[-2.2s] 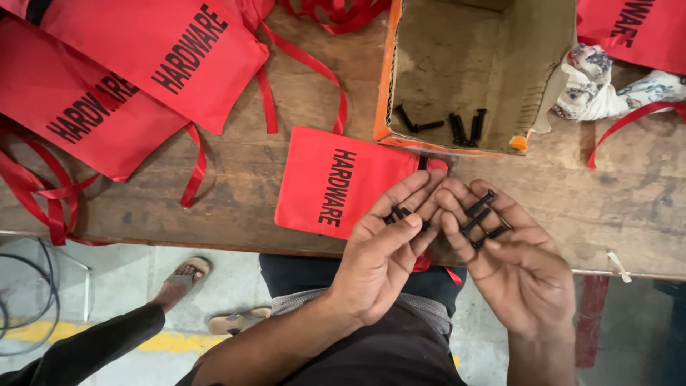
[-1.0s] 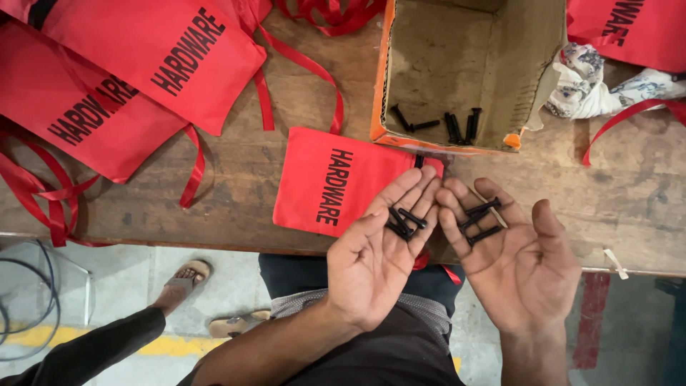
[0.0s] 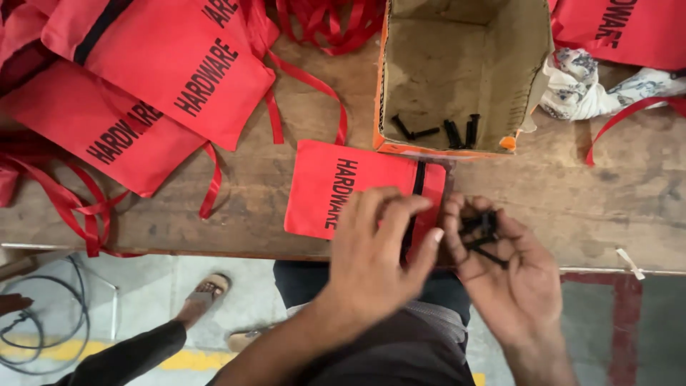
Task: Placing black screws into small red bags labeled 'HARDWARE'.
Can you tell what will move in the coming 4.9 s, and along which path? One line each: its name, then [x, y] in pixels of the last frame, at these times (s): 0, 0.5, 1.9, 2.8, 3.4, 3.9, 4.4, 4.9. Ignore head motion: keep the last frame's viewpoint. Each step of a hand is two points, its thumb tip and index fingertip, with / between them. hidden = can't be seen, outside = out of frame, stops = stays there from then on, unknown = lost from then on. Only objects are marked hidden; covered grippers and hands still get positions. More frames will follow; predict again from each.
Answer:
red HARDWARE bag: [354, 180] [366, 178] [374, 162] [372, 191] [434, 237] [334, 123] outside [242, 22]
left hand: [436, 233]/[424, 198] [414, 209]/[402, 206] [421, 202]/[410, 200] [335, 198]/[322, 203] [395, 264]/[394, 260] [385, 210]/[381, 202] [390, 222]/[385, 208] [406, 220]/[404, 210]
right hand: [509, 218]/[481, 203] [511, 197]/[470, 192] [467, 148]/[400, 151] [498, 236]/[454, 197] [423, 244]/[425, 212] unknown

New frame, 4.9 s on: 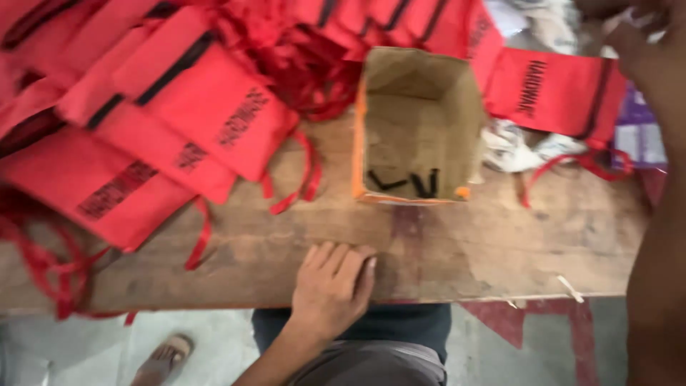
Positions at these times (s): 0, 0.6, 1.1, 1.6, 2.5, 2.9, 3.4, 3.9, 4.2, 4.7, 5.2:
red HARDWARE bag: [555, 94] [560, 100] [549, 96] [505, 144] [416, 239] [407, 244] stops
bunch of black screws: [413, 183] [413, 183] [413, 183] [413, 183] [413, 183] [413, 183] [403, 173] [401, 173] [398, 178] [393, 175] [380, 233]
left hand: [373, 262]/[370, 252] [380, 260]/[378, 250] [376, 259]/[374, 249] [377, 256]/[376, 247] [384, 269]/[393, 243] [381, 261]/[385, 239] [381, 260]/[384, 241] [380, 261]/[383, 241] [380, 262]/[383, 240] [379, 267]/[380, 241] [362, 237]/[405, 231]
right hand: [608, 28]/[630, 10] [585, 92]/[608, 78] [578, 88]/[601, 64] unknown

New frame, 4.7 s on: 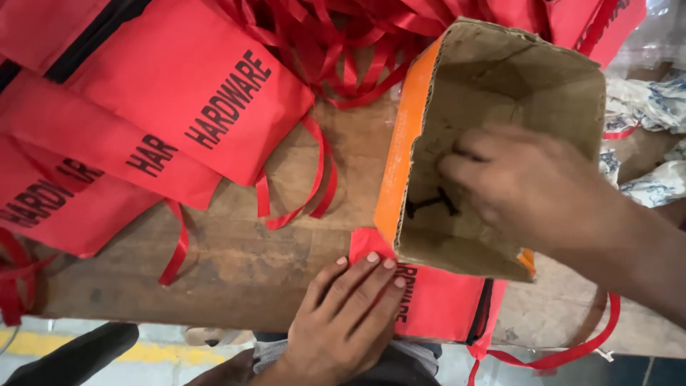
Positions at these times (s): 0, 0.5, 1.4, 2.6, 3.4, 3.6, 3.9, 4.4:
bunch of black screws: [435, 202] [411, 336] [368, 332] [353, 308] [374, 288] [369, 289] [371, 288] [366, 293]
left hand: [389, 310]/[396, 280] [375, 286]/[434, 280] [342, 292]/[407, 273] [316, 268]/[390, 256] [331, 266]/[403, 260] [326, 264]/[399, 257] stops
right hand: [482, 199]/[459, 173] [487, 331]/[437, 282] [466, 176]/[437, 147] [577, 187]/[577, 177] [444, 198]/[429, 164] [493, 201]/[481, 172] [477, 207]/[456, 187] [508, 218]/[496, 207]

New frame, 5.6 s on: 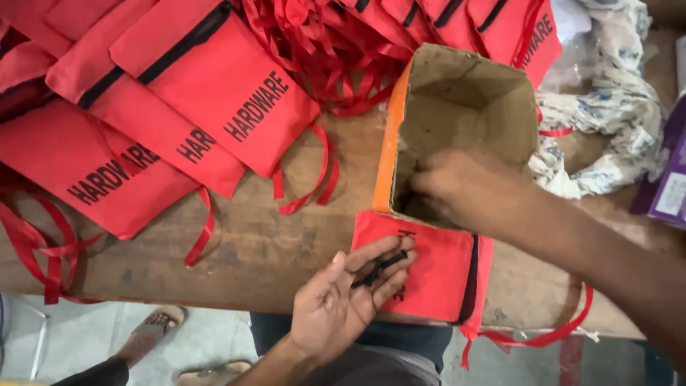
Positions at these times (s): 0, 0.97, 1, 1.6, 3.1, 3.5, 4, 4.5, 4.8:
red HARDWARE bag: [429, 270] [429, 270] [429, 270] [429, 270] [429, 270] [429, 270] [429, 270] [429, 270] [423, 243]
bunch of black screws: [379, 268] [374, 254] [376, 255] [384, 263] [388, 268] [388, 271] [444, 271] [493, 271] [538, 257]
left hand: [339, 252]/[396, 242] [333, 236]/[391, 224] [334, 236]/[392, 224] [336, 242]/[392, 225] [337, 243]/[396, 228] [340, 245]/[399, 229] [440, 288]/[469, 275] [484, 288]/[499, 270] [445, 269]/[475, 252]
right hand: [432, 203]/[416, 188] [468, 247]/[456, 227] [458, 262]/[447, 242] [423, 294]/[402, 274] [432, 290]/[409, 268] [431, 294]/[399, 271] [472, 272]/[442, 244] [516, 258]/[489, 243] [573, 245]/[561, 237]

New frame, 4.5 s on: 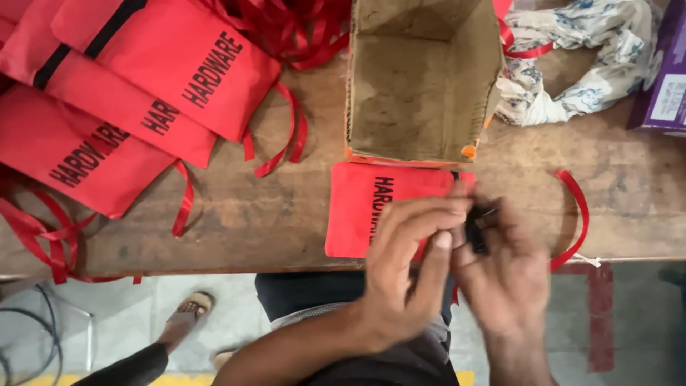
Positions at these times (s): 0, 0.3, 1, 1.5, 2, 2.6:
red HARDWARE bag: [388, 204] [404, 206] [408, 194] [410, 196] [410, 206] [387, 163]
bunch of black screws: [479, 225] [525, 204] [492, 191] [472, 201] hidden hidden
left hand: [446, 233]/[459, 212] [429, 230]/[458, 208] [420, 214]/[441, 204] [438, 233]/[438, 204] [428, 243]/[433, 220] [324, 293]/[237, 328]
right hand: [502, 208]/[471, 197] [562, 185]/[546, 178] [520, 177]/[513, 164] [505, 187]/[497, 174] [586, 238]/[583, 218] [410, 205]/[417, 174]

